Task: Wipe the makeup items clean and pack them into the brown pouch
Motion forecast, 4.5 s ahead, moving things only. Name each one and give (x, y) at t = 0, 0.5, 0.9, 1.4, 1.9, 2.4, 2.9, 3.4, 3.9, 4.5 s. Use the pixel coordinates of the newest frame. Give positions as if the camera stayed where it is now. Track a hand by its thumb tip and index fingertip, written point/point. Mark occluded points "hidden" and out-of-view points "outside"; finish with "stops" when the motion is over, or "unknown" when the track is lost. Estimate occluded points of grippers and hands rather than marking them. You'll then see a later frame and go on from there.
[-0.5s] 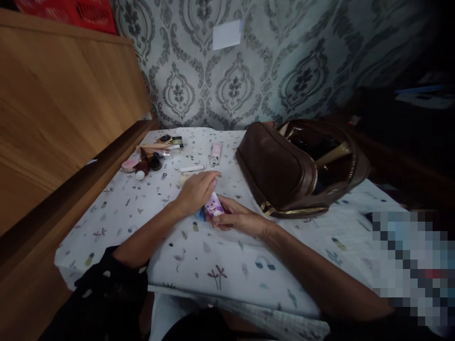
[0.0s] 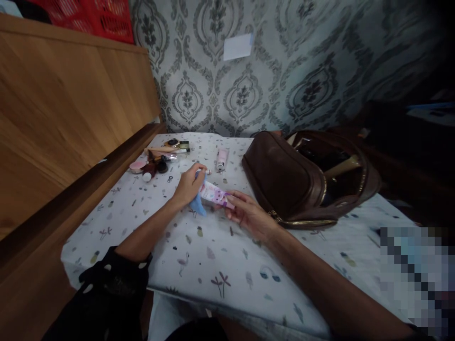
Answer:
white and purple floral tube: (216, 196) (231, 201) (219, 190) (232, 188) (230, 191) (227, 193) (228, 189) (226, 189) (227, 190) (298, 179)
blue wiping cloth: (198, 199) (196, 200) (195, 201) (218, 187) (222, 193) (216, 187) (202, 199) (202, 204) (200, 206) (231, 198)
left hand: (203, 170)/(206, 172) (225, 196)/(232, 190) (202, 173)/(201, 170) (223, 195)/(231, 192) (218, 187)/(221, 187) (215, 179)/(219, 177) (216, 181)/(220, 181) (222, 192)/(218, 192) (226, 189)/(213, 200) (260, 187)/(243, 197)
right hand: (224, 198)/(225, 197) (227, 196)/(226, 195) (231, 190)/(231, 193) (240, 186)/(237, 190) (235, 188)/(234, 191) (227, 198)/(224, 186) (238, 186)/(237, 187) (246, 183)/(242, 175) (248, 184)/(243, 178) (322, 187)/(320, 160)

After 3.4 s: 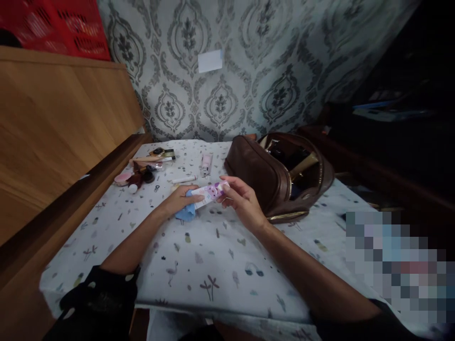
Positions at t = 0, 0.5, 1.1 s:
white and purple floral tube: (209, 193) (210, 194) (266, 174)
blue wiping cloth: (187, 210) (185, 212) (211, 201)
left hand: (205, 196)/(203, 197) (207, 193)/(198, 204) (236, 188)/(223, 199)
right hand: (223, 186)/(221, 179) (224, 186)/(222, 181) (278, 184)/(274, 161)

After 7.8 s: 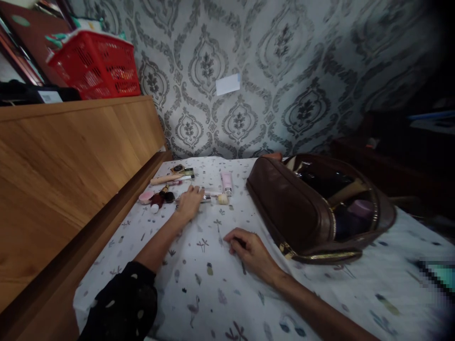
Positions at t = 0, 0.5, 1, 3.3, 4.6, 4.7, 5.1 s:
blue wiping cloth: hidden hidden (218, 206) (197, 238) (309, 278) (323, 285) (349, 282)
pale pink tube with silver cap: (227, 181) (227, 181) (227, 183) (223, 235) (340, 296) (359, 295) (379, 291)
silver-handled makeup brush: (204, 199) (190, 200) stops
left hand: (200, 197)/(204, 197) (232, 188)/(225, 186) (225, 189)/(221, 184) (211, 208)/(206, 218) (308, 232)/(294, 249) (322, 238)/(303, 250) (361, 249)/(337, 250)
right hand: (232, 242)/(225, 244) (234, 240)/(226, 242) (234, 235)/(229, 233) (247, 253)/(237, 237) unknown

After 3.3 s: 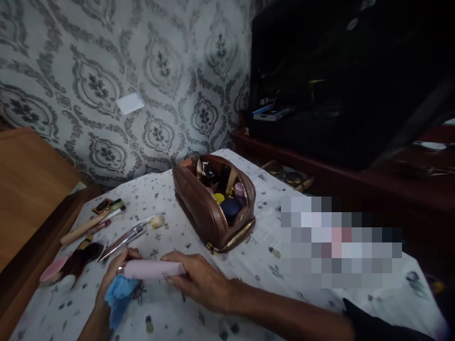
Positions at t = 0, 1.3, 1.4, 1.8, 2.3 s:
blue wiping cloth: (119, 296) (205, 284) (210, 287) (222, 274) (178, 308)
pale pink tube with silver cap: (151, 270) (242, 273) (248, 267) (255, 258) (220, 268)
left hand: (130, 247)/(134, 259) (197, 238)/(200, 255) (201, 241)/(203, 254) (221, 239)/(220, 241) (182, 271)/(185, 248)

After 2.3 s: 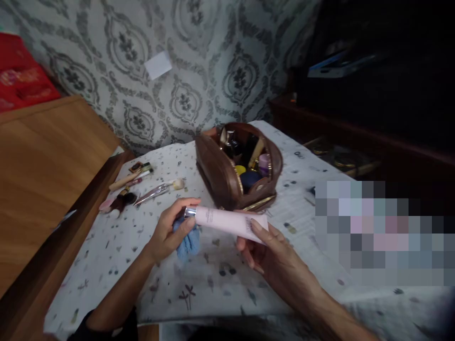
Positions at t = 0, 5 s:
blue wiping cloth: (188, 242) (212, 189)
pale pink tube with silver cap: (227, 223) (232, 143)
left hand: (193, 218)/(199, 203) (206, 172)/(227, 159)
right hand: (249, 220)/(233, 216) (237, 147)/(240, 142)

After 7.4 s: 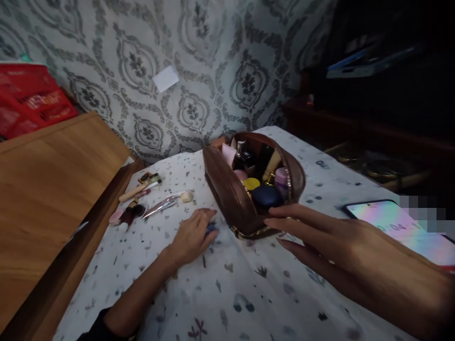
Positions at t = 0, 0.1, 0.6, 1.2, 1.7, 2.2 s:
blue wiping cloth: (210, 228) (209, 235) hidden hidden hidden (128, 210)
left hand: (216, 229)/(218, 213) (213, 242)/(215, 231) (160, 202)/(162, 198) (161, 204)/(164, 202) (130, 206)/(130, 205) (128, 209)/(129, 208)
right hand: (280, 237)/(265, 226) (267, 253)/(248, 242) (187, 228)/(182, 221) (183, 198)/(182, 198) (177, 196)/(180, 192) (178, 196)/(182, 193)

